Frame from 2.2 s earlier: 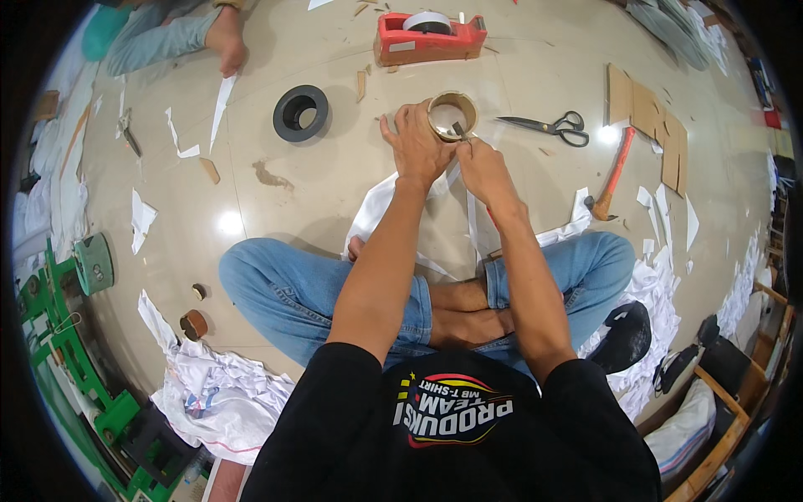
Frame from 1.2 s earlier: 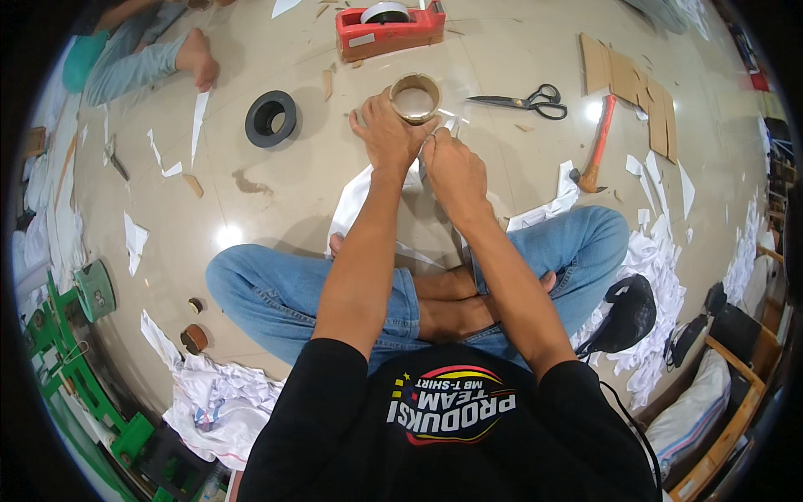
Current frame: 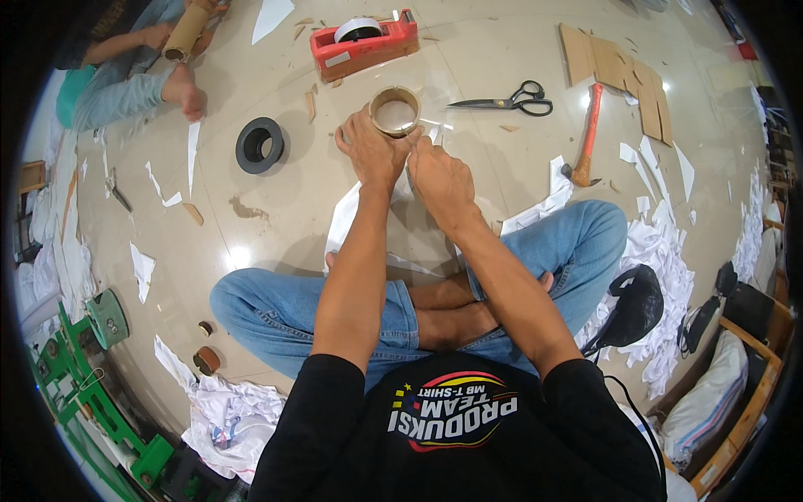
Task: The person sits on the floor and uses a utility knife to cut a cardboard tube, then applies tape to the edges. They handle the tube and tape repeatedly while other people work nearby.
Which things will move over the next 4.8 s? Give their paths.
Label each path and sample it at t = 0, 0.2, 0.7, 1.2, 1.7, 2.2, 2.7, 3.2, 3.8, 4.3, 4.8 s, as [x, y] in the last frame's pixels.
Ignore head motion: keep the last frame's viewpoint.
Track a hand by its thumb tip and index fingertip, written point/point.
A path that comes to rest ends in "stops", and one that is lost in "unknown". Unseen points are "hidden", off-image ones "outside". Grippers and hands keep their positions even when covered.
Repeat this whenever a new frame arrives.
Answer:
red utility knife: hidden hidden hidden hidden hidden hidden [393, 143] [438, 163] [442, 166] [439, 165] [441, 159]
right hand: [416, 154]/[427, 158] [416, 153]/[427, 157] [420, 159]/[428, 156] [418, 157]/[422, 150] [418, 158]/[419, 151] [419, 150]/[425, 147] [392, 157]/[403, 157] [422, 131]/[424, 147] [424, 135]/[425, 152] [423, 137]/[424, 153] [418, 136]/[426, 146]

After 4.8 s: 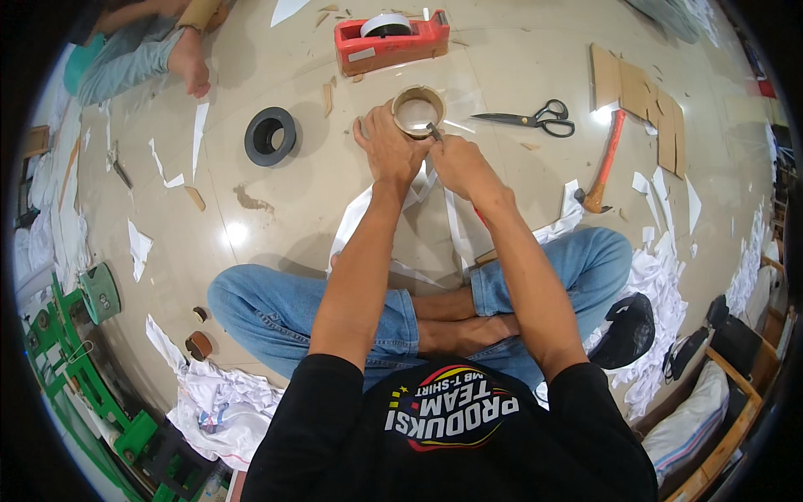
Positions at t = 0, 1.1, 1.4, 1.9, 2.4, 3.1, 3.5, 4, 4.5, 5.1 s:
short cardboard tube: [418, 112] [416, 114] [422, 120] [425, 126] [425, 126] [425, 126] [425, 126] [421, 120] [413, 123] hidden
red utility knife: [457, 169] [468, 169] [502, 193] [491, 180] [490, 162] [487, 165] [490, 163] [489, 170] [487, 182] [488, 174]
left hand: [436, 134]/[396, 101] [437, 135]/[396, 99] [436, 151]/[386, 94] [403, 172]/[335, 137] outside unknown
right hand: [436, 144]/[443, 154] [452, 132]/[447, 149] [492, 164]/[498, 172] [482, 173]/[491, 164] [490, 168]/[498, 149] [479, 174]/[491, 151] [486, 172]/[498, 152] [479, 173]/[492, 159] [476, 170]/[487, 160] [480, 175]/[488, 167]

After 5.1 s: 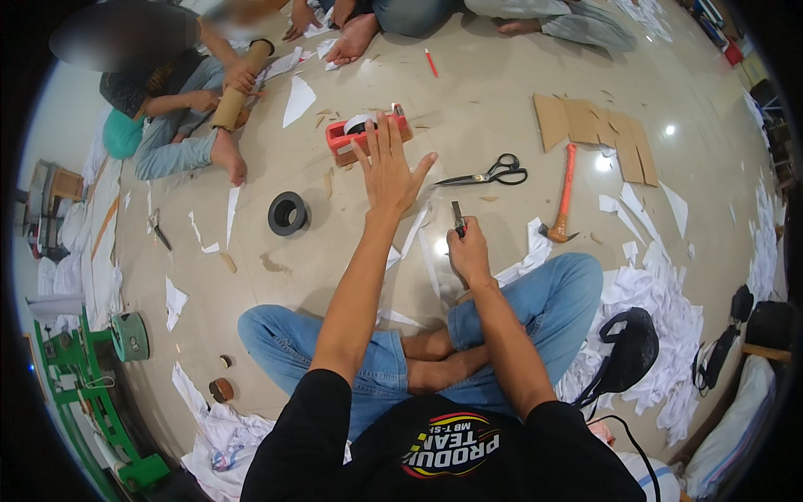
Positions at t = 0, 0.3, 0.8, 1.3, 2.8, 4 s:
red utility knife: [460, 231] [453, 230] [460, 225] [461, 227] [436, 236] [413, 240]
left hand: [435, 159]/[388, 119] [428, 181]/[404, 148] [421, 184]/[390, 158] [415, 204]/[403, 191] [402, 235]/[394, 217] [395, 228]/[394, 221]
right hand: [453, 232]/[461, 226] [448, 235]/[456, 227] [453, 230]/[458, 222] [453, 230]/[459, 225] [429, 237]/[440, 244] [408, 235]/[420, 243]

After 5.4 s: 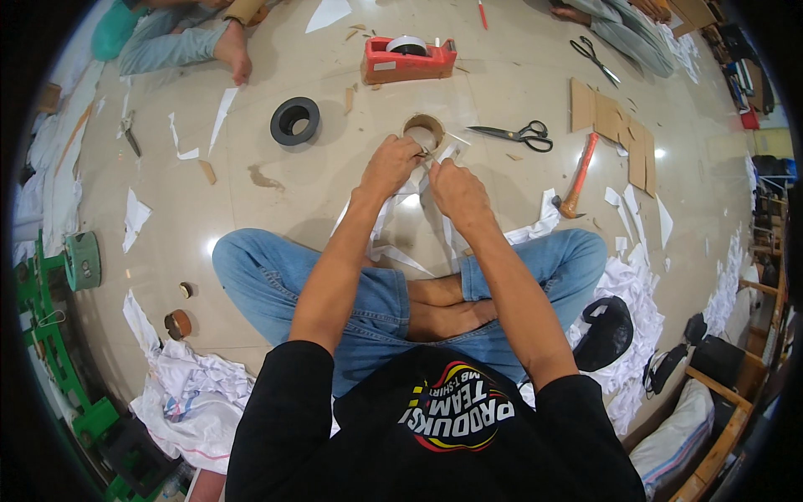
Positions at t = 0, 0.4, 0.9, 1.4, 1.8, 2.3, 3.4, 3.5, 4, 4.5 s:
red utility knife: [438, 169] [439, 168] [438, 168] [434, 164] [437, 166] [435, 164] [437, 154] [438, 153] [464, 187] [450, 180]
left hand: [420, 161]/[418, 157] [420, 162]/[418, 157] [419, 162]/[420, 158] [418, 160]/[419, 156] [418, 161]/[419, 157] [418, 159]/[419, 152] [436, 146]/[416, 109] stops
right hand: [434, 166]/[446, 179] [436, 166]/[447, 180] [436, 163]/[446, 178] [430, 161]/[443, 177] [432, 165]/[444, 175] [432, 161]/[443, 174] [433, 150]/[441, 160] [434, 149]/[442, 159] [458, 157]/[449, 171] [444, 150]/[437, 160]

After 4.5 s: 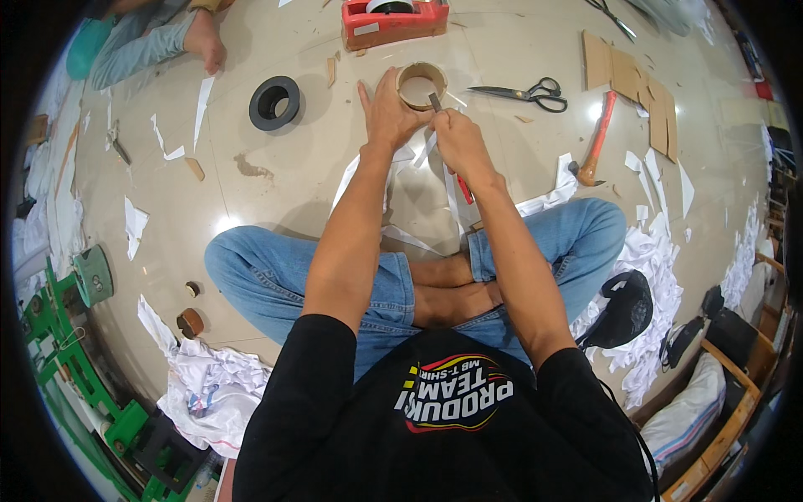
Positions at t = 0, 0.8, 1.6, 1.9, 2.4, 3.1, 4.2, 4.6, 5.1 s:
short cardboard tube: [420, 88] [423, 90] [427, 92] [426, 92] [424, 91] [414, 89] [434, 124] [397, 124] [389, 94]
red utility knife: [452, 148] [466, 143] [458, 145] [454, 144] [432, 109] [487, 137] [506, 148] stops
left hand: [438, 114]/[403, 71] [444, 114]/[406, 72] [443, 113]/[409, 72] [440, 112]/[408, 73] [435, 110]/[407, 73] [438, 120]/[402, 72] [435, 150]/[434, 89] [408, 144]/[377, 92] [402, 108]/[357, 54]
right hand: [442, 115]/[436, 126] [437, 113]/[451, 134] [438, 117]/[444, 129] [432, 112]/[438, 126] [428, 111]/[431, 124] [479, 139]/[493, 133] [442, 158]/[442, 147] [449, 144]/[449, 133] [456, 154]/[456, 137]

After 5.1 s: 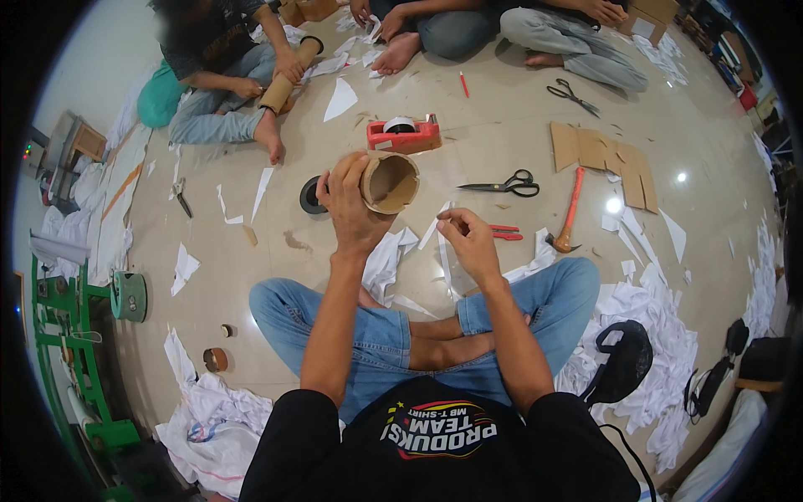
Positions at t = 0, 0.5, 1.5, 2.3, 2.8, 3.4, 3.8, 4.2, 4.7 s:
short cardboard tube: [388, 183] [400, 195] [379, 187] [393, 202] stops
left hand: [399, 195]/[367, 158] [413, 208]/[382, 167] [406, 205]/[366, 173] [403, 228]/[359, 194] [337, 241]/[322, 216] [354, 246]/[351, 225] [354, 238]/[353, 231] [354, 239]/[343, 246] [362, 242]/[352, 247]
right hand: [440, 229]/[442, 219] [413, 239]/[407, 214] [469, 239]/[474, 243] [468, 242]/[473, 249] [464, 244]/[471, 236] [492, 201]/[500, 192] [614, 187]/[636, 185] [571, 228]/[571, 227] [569, 232]/[569, 234]

